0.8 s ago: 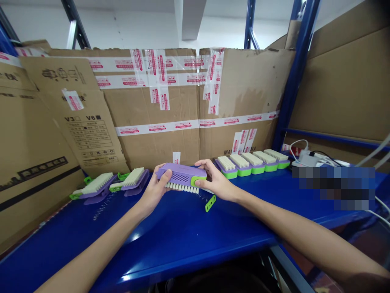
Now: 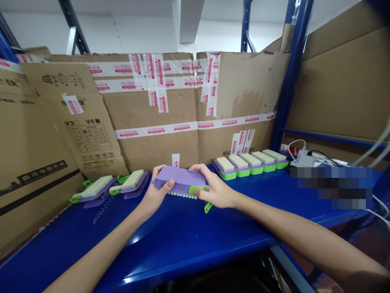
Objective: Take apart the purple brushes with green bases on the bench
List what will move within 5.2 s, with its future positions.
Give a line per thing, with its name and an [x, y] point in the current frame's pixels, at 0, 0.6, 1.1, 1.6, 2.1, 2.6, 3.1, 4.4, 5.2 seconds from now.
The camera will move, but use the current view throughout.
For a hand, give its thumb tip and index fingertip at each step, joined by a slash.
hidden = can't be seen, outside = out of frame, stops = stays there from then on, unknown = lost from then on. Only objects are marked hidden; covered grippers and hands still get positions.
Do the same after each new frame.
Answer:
purple brush body with white bristles: [180, 180] [180, 180] [171, 181] [169, 176] [169, 176] [171, 177] [171, 177] [174, 176] [159, 177]
green U-shaped end cap: [197, 191] [198, 189] [198, 188] [201, 174] [201, 175] [200, 175] [199, 175] [197, 174] [193, 185]
left hand: [173, 177]/[168, 169] [171, 174]/[173, 171] [158, 166]/[169, 167] [161, 166]/[165, 168] [163, 166]/[166, 169] [163, 166]/[165, 170] [163, 166]/[165, 169] [166, 168]/[167, 169] [145, 159]/[153, 163]
right hand: [194, 193]/[190, 172] [194, 191]/[190, 172] [195, 194]/[188, 175] [196, 180]/[196, 165] [195, 181]/[196, 165] [194, 183]/[195, 165] [192, 183]/[198, 162] [191, 179]/[196, 165] [188, 195]/[188, 177]

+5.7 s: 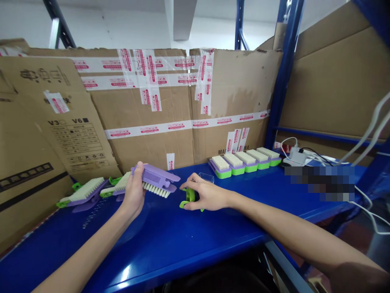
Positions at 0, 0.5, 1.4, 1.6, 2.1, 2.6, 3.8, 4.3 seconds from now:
purple brush body with white bristles: [155, 178] [157, 178] [156, 179] [157, 181] [156, 185] [156, 189] [166, 185] [166, 187]
left hand: [144, 161]/[149, 166] [143, 162]/[150, 167] [138, 161]/[149, 166] [141, 162]/[151, 167] [149, 162]/[154, 169] [158, 167]/[159, 167] [174, 186]/[162, 165] [162, 173]/[159, 163]
right hand: [184, 211]/[179, 191] [184, 211]/[183, 198] [186, 212]/[189, 201] [188, 214]/[190, 200] [189, 215]/[190, 201] [185, 210]/[187, 198] [186, 207]/[182, 193] [185, 207]/[181, 191]

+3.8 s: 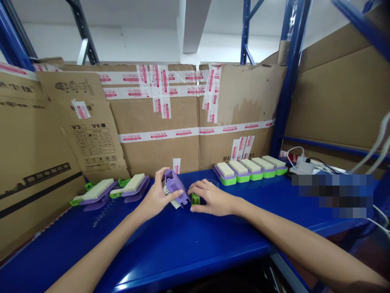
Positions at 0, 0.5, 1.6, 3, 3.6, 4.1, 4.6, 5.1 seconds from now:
purple brush body with white bristles: [174, 188] [175, 190] [180, 187] [187, 193] [194, 196] stops
green U-shaped end cap: [196, 199] [198, 198] [199, 196] [201, 188] [202, 190] [194, 186] [190, 187] [186, 187]
left hand: [180, 189]/[170, 169] [170, 176]/[167, 166] [179, 193]/[176, 180] [184, 192]/[186, 185] [185, 193]/[186, 189] [187, 194]/[189, 194] [185, 193]/[185, 189] [182, 191]/[183, 190]
right hand: [191, 212]/[188, 197] [190, 211]/[187, 195] [192, 208]/[190, 188] [189, 197]/[189, 177] [190, 196]/[187, 189] [191, 196]/[190, 197] [193, 191]/[193, 195] [192, 192]/[191, 194]

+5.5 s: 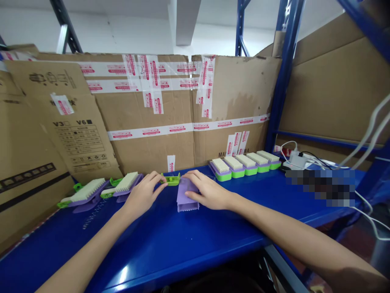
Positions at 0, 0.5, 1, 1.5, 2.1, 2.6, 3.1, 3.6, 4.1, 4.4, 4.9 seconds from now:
green U-shaped end cap: [172, 180] [162, 188] [162, 187] [160, 188] [151, 179] [149, 178] [150, 175] stops
left hand: [165, 183]/[164, 184] [157, 189]/[156, 191] [166, 189]/[165, 186] [164, 191]/[161, 190] [162, 186]/[156, 182] [160, 185]/[155, 183] [161, 184]/[154, 178] [163, 185]/[159, 176] [133, 182]/[130, 177] [132, 183]/[129, 182] [147, 179]/[146, 174]
right hand: [185, 194]/[181, 180] [186, 194]/[184, 190] stops

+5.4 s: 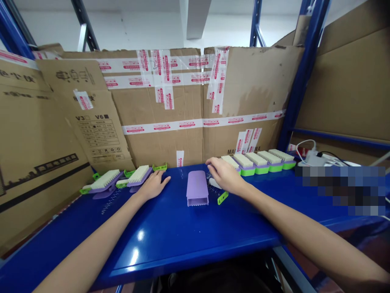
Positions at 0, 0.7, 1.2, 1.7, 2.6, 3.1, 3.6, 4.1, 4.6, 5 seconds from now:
clear plastic tray: [213, 177] [213, 176] [212, 175] [213, 174] hidden hidden [213, 174] [214, 173] [200, 167] [191, 177]
small white soap block: [216, 183] [216, 183] [214, 181] [215, 181] [213, 172] [214, 173] [215, 181] [215, 181] hidden hidden
left hand: [170, 176]/[166, 171] [172, 175]/[171, 173] [174, 175]/[174, 175] [176, 178]/[177, 178] [178, 180]/[179, 179] [178, 182]/[180, 181] [178, 182]/[179, 182] [178, 182]/[180, 181] [179, 179]/[185, 170] [184, 187]/[192, 184]
right hand: [209, 166]/[206, 167] [211, 176]/[215, 177] [212, 181]/[215, 177] [213, 184]/[216, 179] [211, 174]/[216, 171] [211, 173]/[216, 171] [212, 172]/[217, 170] [217, 175]/[222, 172] [203, 172]/[206, 164] [195, 186]/[197, 174]

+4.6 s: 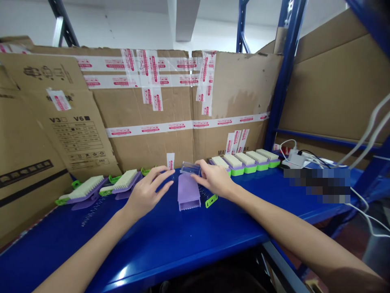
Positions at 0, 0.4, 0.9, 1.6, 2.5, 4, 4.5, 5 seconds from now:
clear plastic tray: [190, 169] [181, 180] [160, 172] [148, 179] [150, 178] hidden hidden hidden
left hand: [169, 182]/[174, 173] [174, 191]/[182, 187] [157, 175]/[158, 176] [143, 181]/[144, 182] [147, 183]/[150, 180] [154, 182]/[157, 172] [162, 181]/[164, 180] [165, 183]/[167, 182]
right hand: [193, 174]/[196, 166] [185, 189]/[187, 176] [193, 176]/[193, 167] [193, 175]/[193, 168] [194, 175]/[193, 169] [194, 175]/[193, 169] [202, 178]/[207, 176] [204, 184]/[208, 179]

